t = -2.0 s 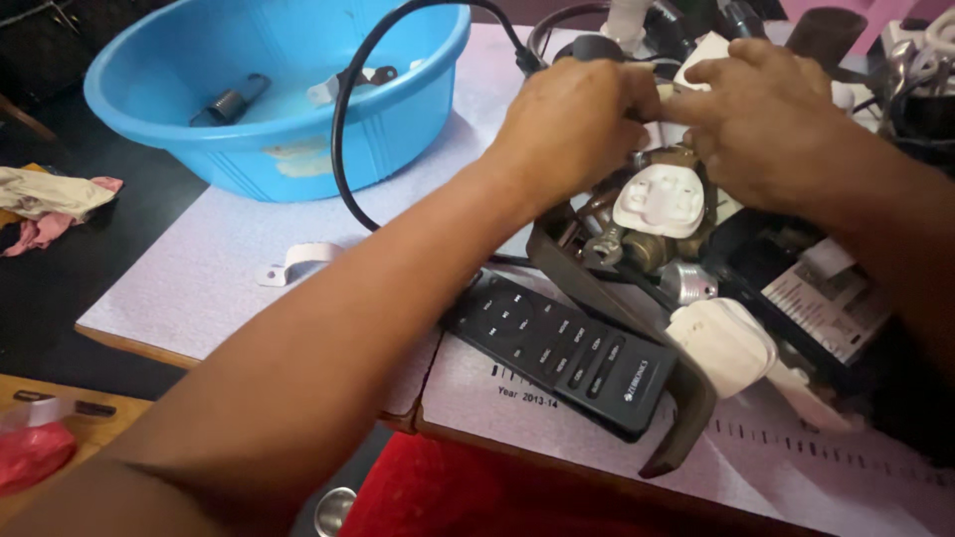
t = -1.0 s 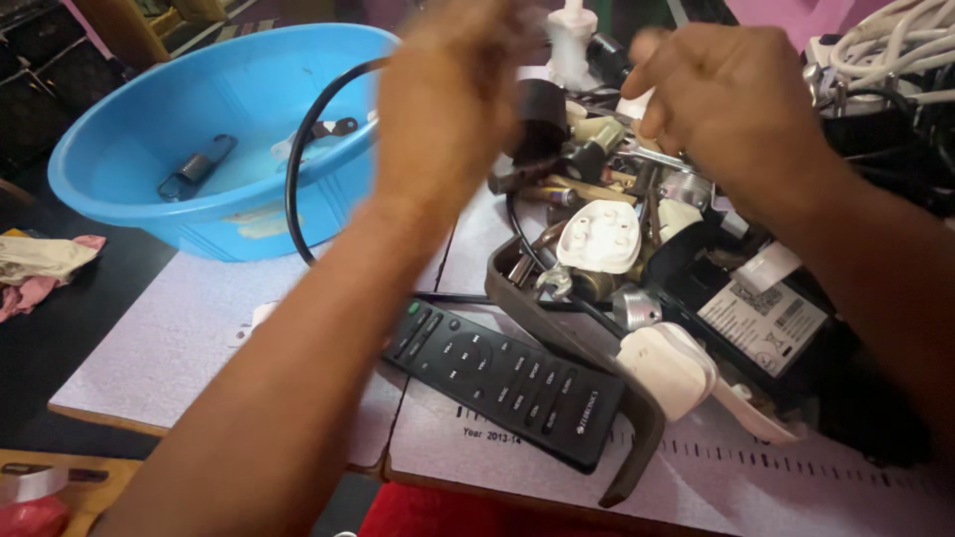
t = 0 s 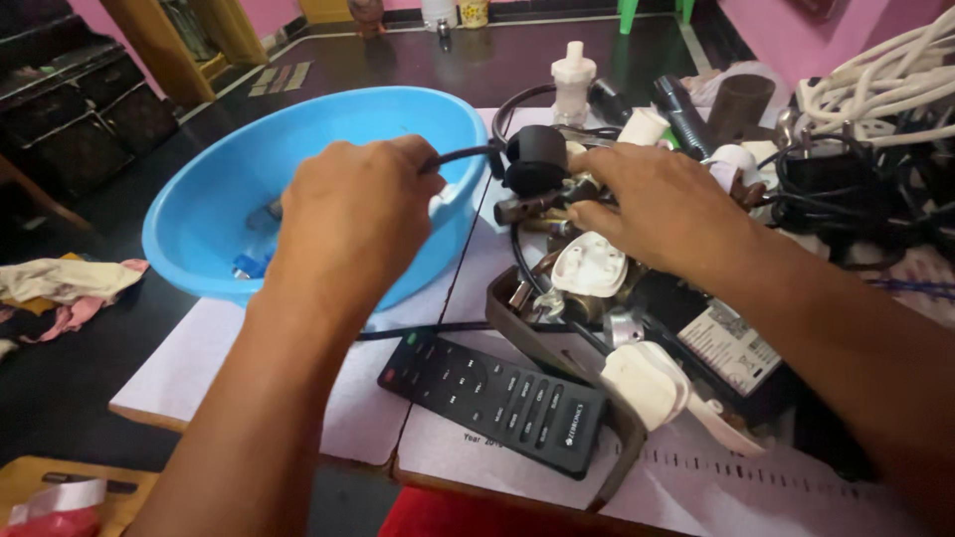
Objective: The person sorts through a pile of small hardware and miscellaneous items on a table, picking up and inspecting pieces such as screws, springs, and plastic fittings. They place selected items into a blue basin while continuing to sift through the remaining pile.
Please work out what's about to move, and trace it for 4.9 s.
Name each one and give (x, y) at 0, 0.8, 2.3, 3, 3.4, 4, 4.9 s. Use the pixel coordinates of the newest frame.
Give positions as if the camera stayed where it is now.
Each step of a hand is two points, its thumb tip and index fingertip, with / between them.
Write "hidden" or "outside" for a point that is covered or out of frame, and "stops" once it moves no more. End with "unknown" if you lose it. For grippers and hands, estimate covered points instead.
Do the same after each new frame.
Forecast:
black and cream plastic fitting: (585, 182) hidden (592, 164) (629, 144) (622, 139) (703, 83) (615, 120)
left hand: (432, 177)/(426, 170) (617, 185)/(630, 142) (584, 181)/(583, 142) (608, 116)/(608, 141) (597, 115)/(595, 138) (584, 165)/(578, 108) (602, 188)/(611, 183)
right hand: (573, 216)/(573, 172) (609, 216)/(612, 187) (602, 159)/(617, 133) (641, 102)/(633, 127) (624, 124)/(624, 126) (716, 86)/(723, 62) (628, 183)/(619, 151)

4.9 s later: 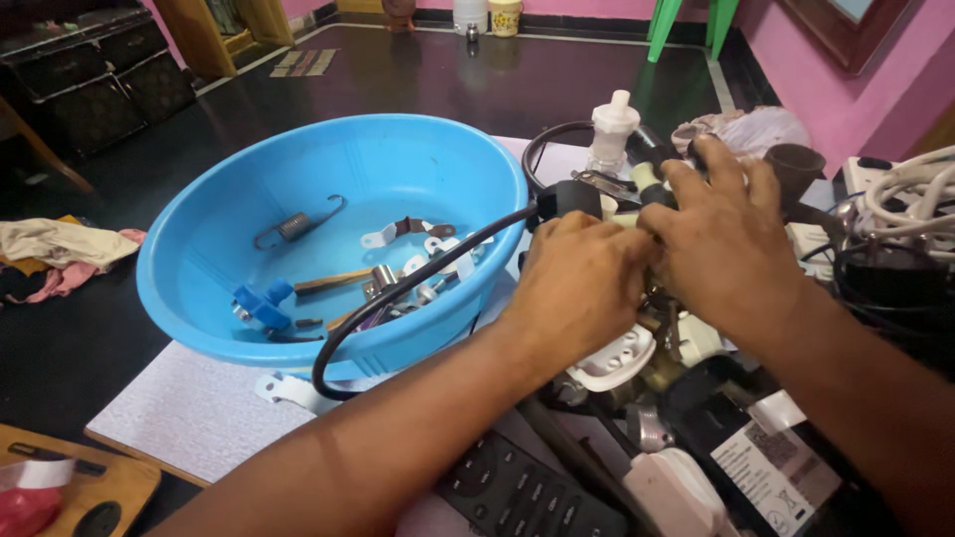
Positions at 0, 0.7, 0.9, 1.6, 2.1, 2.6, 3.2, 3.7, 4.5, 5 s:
cream pipe clamp: hidden (642, 148) (692, 123) (399, 271) stops
steel wrench: (679, 278) (679, 278) (682, 266) (695, 222) (704, 192) (739, 204) (667, 203) hidden hidden hidden
short flat wooden stick: hidden hidden hidden hidden (665, 206) (622, 194) (391, 137) (331, 290) stops
tan wooden strip: hidden hidden hidden (598, 299) (598, 299) (598, 299) (598, 299) (617, 266) (670, 177) (516, 230)
left hand: (634, 269)/(643, 263) (643, 215)/(628, 210) (647, 205)/(624, 204) (396, 181)/(381, 174) (663, 252)/(654, 234) (635, 232)/(620, 236) (392, 147)/(384, 119) (633, 306)/(627, 297) (632, 211)/(656, 152) (418, 149)/(457, 102)
right hand: (658, 256)/(653, 221) (689, 167)/(661, 175) (644, 232)/(636, 230) (624, 241)/(632, 227) (690, 153)/(678, 147) (745, 136)/(706, 157) (668, 228)/(651, 174) (675, 249)/(667, 238) (635, 237)/(638, 224) (615, 320)/(593, 291)

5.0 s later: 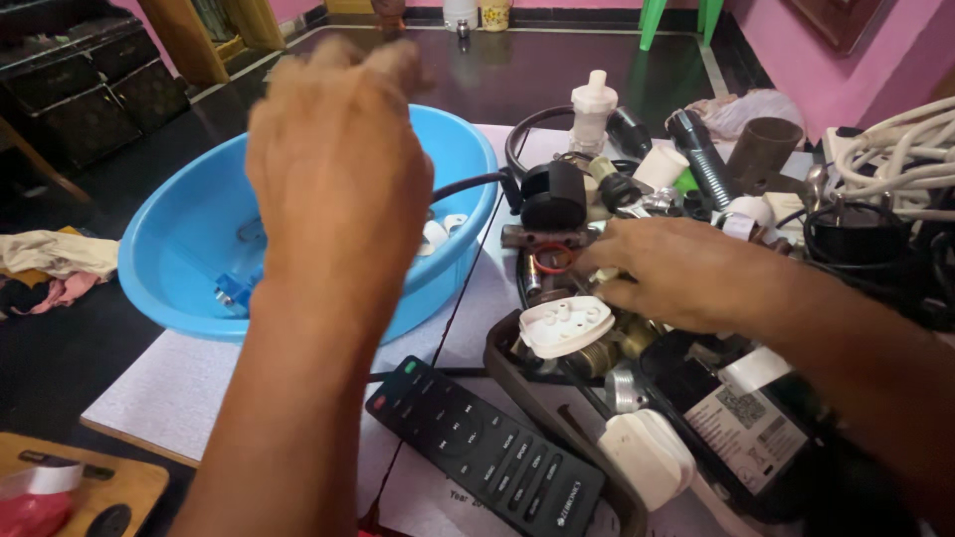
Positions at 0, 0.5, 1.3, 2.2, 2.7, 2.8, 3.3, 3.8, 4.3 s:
tan wooden strip: (486, 204) (395, 247) (395, 247) hidden hidden hidden hidden hidden hidden
small cream plastic piece: hidden hidden (594, 184) (424, 141) hidden hidden hidden hidden hidden
left hand: (383, 125)/(420, 77) (612, 243)/(614, 216) (595, 201)/(588, 194) (414, 121)/(418, 112) (565, 257)/(564, 255) (559, 263)/(554, 265) (557, 252)/(564, 242) (553, 248)/(556, 225) (538, 258)/(539, 244)
right hand: (595, 294)/(574, 267) (601, 274)/(602, 261) (612, 168)/(602, 168) (657, 150)/(648, 158) (609, 271)/(598, 255) (611, 274)/(602, 255) (606, 268)/(603, 252) (602, 271)/(594, 248) (599, 270)/(593, 257)

